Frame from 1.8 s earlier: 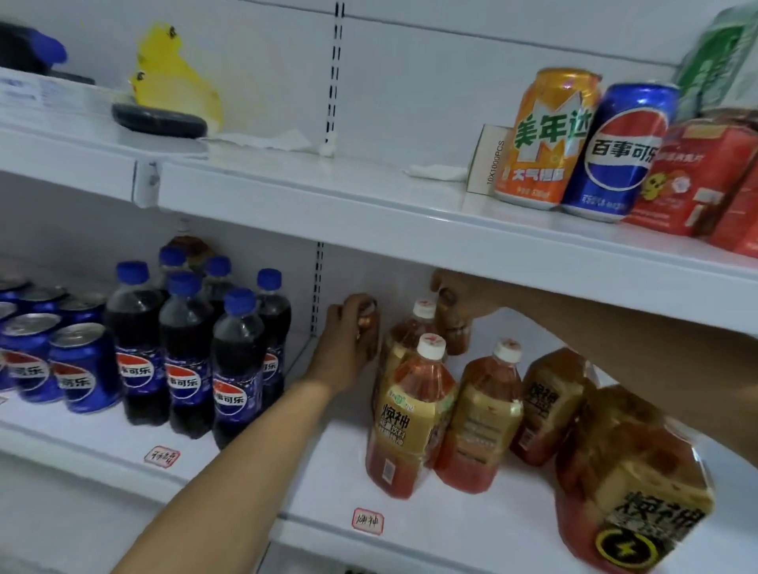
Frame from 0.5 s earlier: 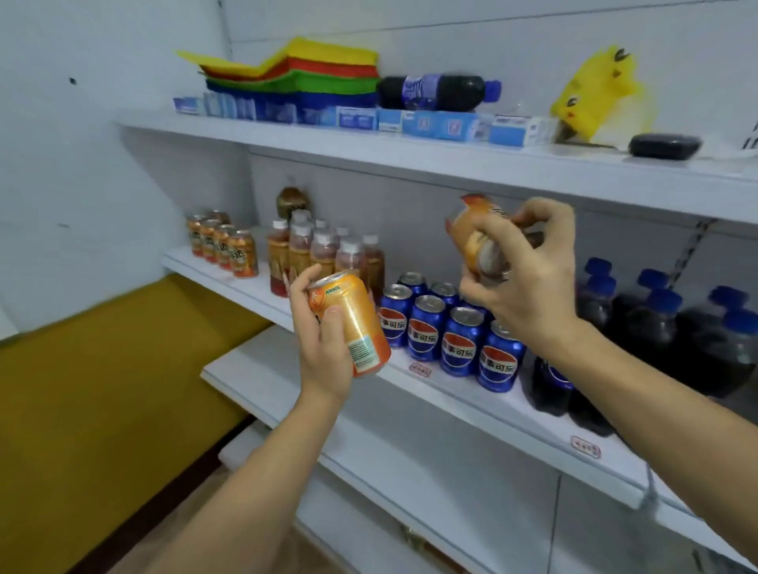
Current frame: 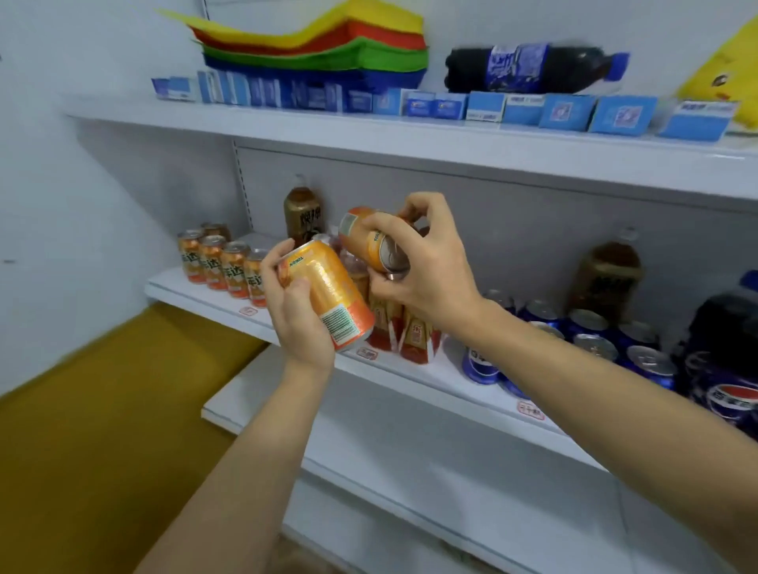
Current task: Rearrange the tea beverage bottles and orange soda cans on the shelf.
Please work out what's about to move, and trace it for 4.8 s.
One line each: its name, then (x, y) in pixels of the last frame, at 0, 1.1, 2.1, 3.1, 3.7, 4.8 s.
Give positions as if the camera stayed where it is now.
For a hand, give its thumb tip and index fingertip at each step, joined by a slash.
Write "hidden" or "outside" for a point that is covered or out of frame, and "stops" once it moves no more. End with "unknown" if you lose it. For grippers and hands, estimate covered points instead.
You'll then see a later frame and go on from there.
orange Mirinda soda can: (328, 295) (130, 220) (148, 237) (133, 226) (148, 178) (252, 232)
orange Mirinda soda can: (373, 240) (231, 218) (236, 234) (233, 235) stops
left hand: (303, 278)/(295, 246) (120, 212)/(126, 197) (158, 237)/(151, 219) (139, 223)/(143, 210) (163, 187)/(143, 148) (202, 227)/(223, 240)
right hand: (376, 271)/(375, 224) (227, 201)/(241, 199) (234, 231)/(240, 226) (230, 227)/(244, 230) (175, 166)/(191, 169) (258, 241)/(253, 225)

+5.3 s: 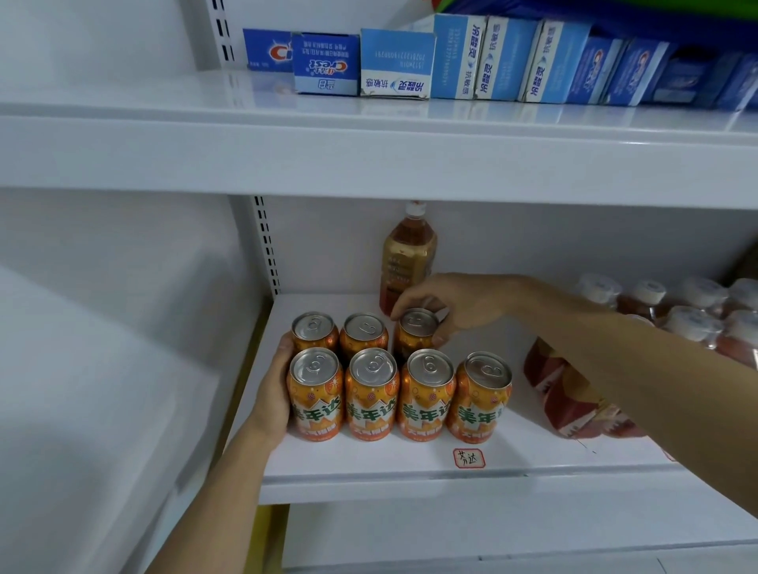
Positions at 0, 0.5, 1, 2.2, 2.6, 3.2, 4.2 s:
gold-labeled tea bottle: (407, 258) (407, 258) (407, 258) (412, 267) (427, 237) outside outside
left hand: (292, 339)/(332, 343) (296, 341)/(335, 344) (296, 340)/(336, 343) (353, 416)/(311, 344) (315, 287)/(290, 232) outside outside
right hand: (432, 344)/(394, 315) (439, 348)/(398, 319) (407, 315)/(381, 294) (401, 218)/(420, 217) (490, 183)/(481, 206) outside outside

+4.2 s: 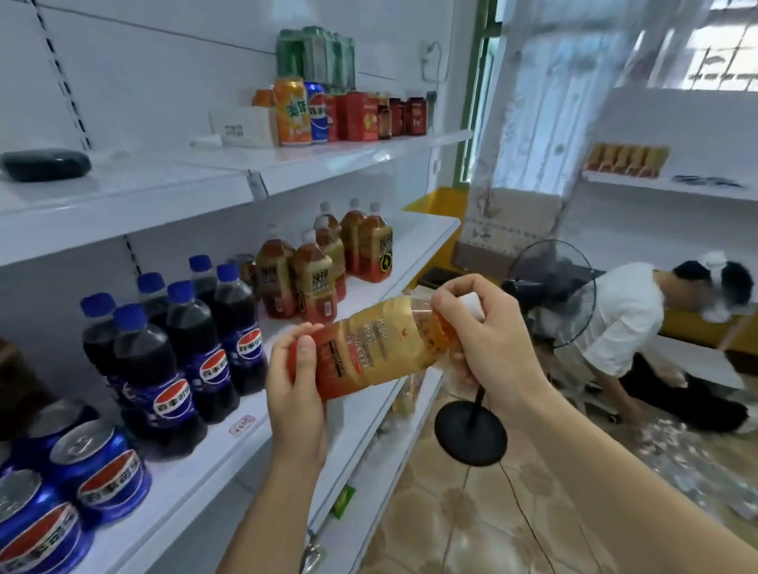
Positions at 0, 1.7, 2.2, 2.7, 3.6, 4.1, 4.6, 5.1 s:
orange Mirinda soda can: hidden hidden hidden (238, 273) (282, 344) hidden hidden hidden
gold-labeled tea bottle: (373, 344) (371, 222) (371, 222) (371, 222) hidden hidden hidden hidden
left hand: (308, 335)/(316, 328) (289, 266)/(277, 278) (306, 326)/(283, 325) (307, 327)/(290, 321) (223, 403)/(263, 351) unknown
right hand: (439, 287)/(439, 304) (281, 234)/(267, 235) unknown

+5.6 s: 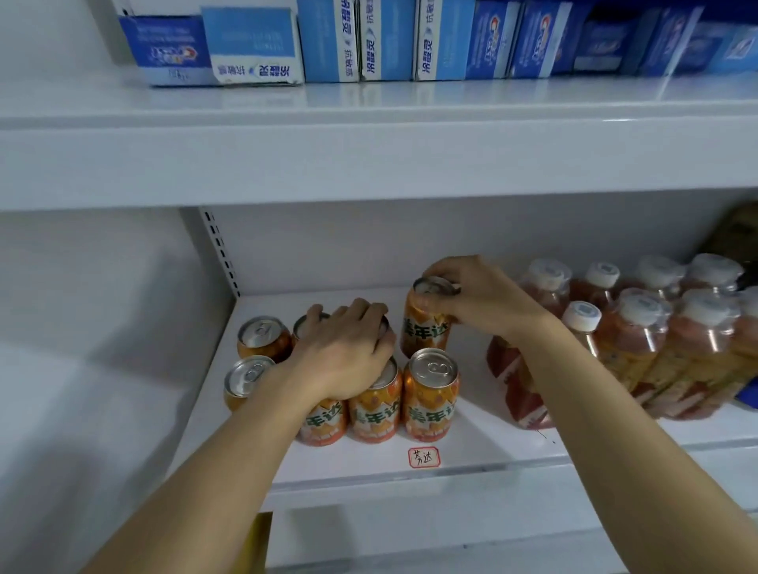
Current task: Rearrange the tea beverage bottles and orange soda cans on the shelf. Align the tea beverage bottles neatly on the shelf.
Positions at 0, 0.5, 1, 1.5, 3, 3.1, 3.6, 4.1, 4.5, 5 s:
orange Mirinda soda can: (428, 317) (416, 330) (416, 331) (418, 330) (418, 330) (418, 330) (418, 330) (418, 330) (418, 330) hidden
orange Mirinda soda can: (246, 385) (246, 385) (246, 385) (246, 385) (261, 396) (262, 397) (259, 396) (256, 405) (256, 405) hidden
left hand: (390, 327)/(383, 311) (386, 330)/(382, 311) (388, 326)/(386, 296) (213, 365)/(231, 338) (294, 442)/(274, 382) (292, 440)/(274, 384) (290, 438)/(272, 385) (281, 500)/(219, 432) (693, 513)/(686, 442) outside
right hand: (414, 301)/(420, 285) (409, 333)/(400, 305) (403, 329)/(398, 295) (422, 405)/(424, 339) (417, 437)/(427, 372) (417, 436)/(423, 379) (416, 431)/(424, 372) (452, 466)/(470, 380) outside outside

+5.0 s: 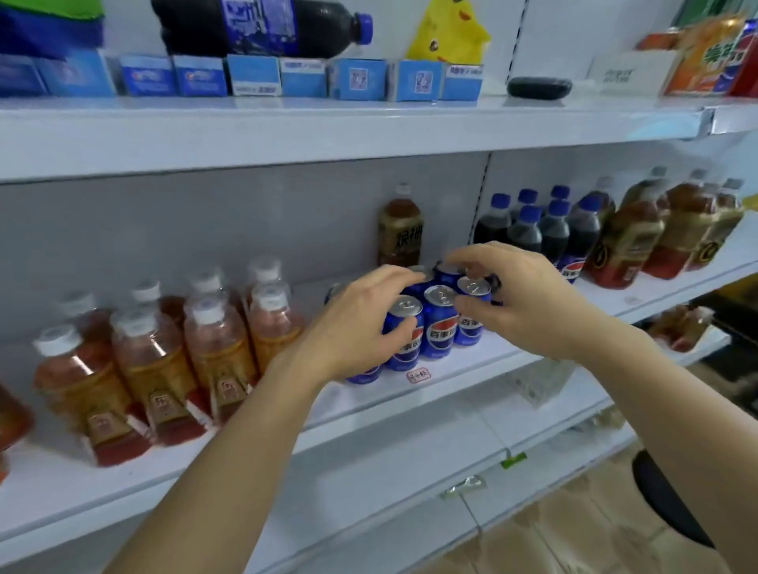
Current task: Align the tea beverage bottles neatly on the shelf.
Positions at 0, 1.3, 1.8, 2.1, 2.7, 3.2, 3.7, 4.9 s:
gold-labeled tea bottle: (400, 230) (391, 215) (532, 253) (723, 262) outside outside (749, 209) (745, 204)
left hand: (409, 318)/(421, 276) (387, 208)/(348, 207) (495, 253)/(456, 232) (672, 264)/(654, 237) (720, 260)/(715, 246) outside outside/(749, 242) (644, 261)/(604, 240)
right hand: (455, 299)/(445, 261) (439, 177)/(440, 175) (656, 197)/(651, 221) outside outside outside (743, 180)/(751, 189) (646, 204)/(650, 204)

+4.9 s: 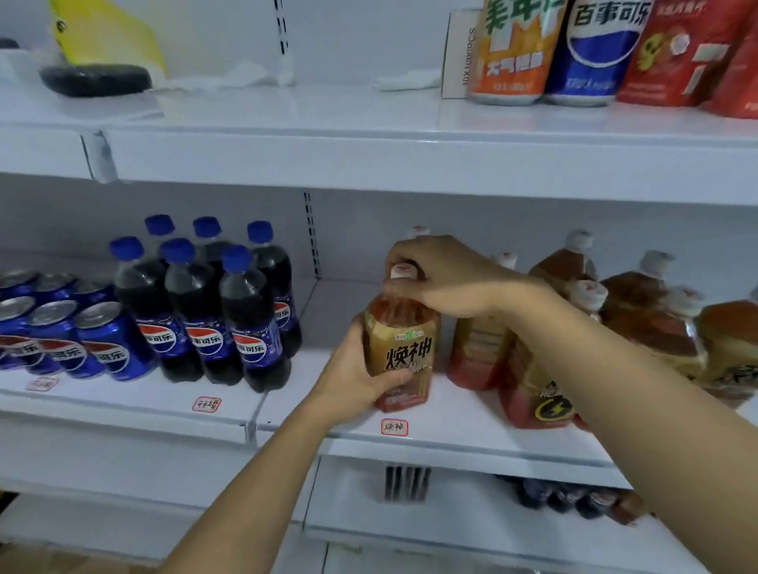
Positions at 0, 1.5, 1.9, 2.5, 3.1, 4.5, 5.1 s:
gold-labeled tea bottle: (552, 369) (552, 369) (552, 369) (552, 369) (552, 369) (552, 369) (518, 363)
gold-labeled tea bottle: (400, 343) (350, 344) (350, 343) (348, 341) (349, 341) (344, 337) (345, 334)
gold-labeled tea bottle: (415, 254) (343, 279) (346, 271) stops
gold-labeled tea bottle: (483, 337) (483, 337) (483, 337) (455, 311) (450, 309) (404, 304) (404, 304)
left hand: (412, 376)/(384, 320) (348, 390)/(336, 342) (350, 388)/(336, 338) (351, 387)/(337, 337) (356, 385)/(338, 337) (350, 380)/(332, 331) (357, 384)/(327, 332)
right hand: (384, 284)/(392, 285) (319, 255)/(340, 248) (348, 224)/(361, 229) (454, 270)/(455, 266) (427, 337)/(468, 275) (488, 260)/(486, 226) (494, 311)/(515, 299)

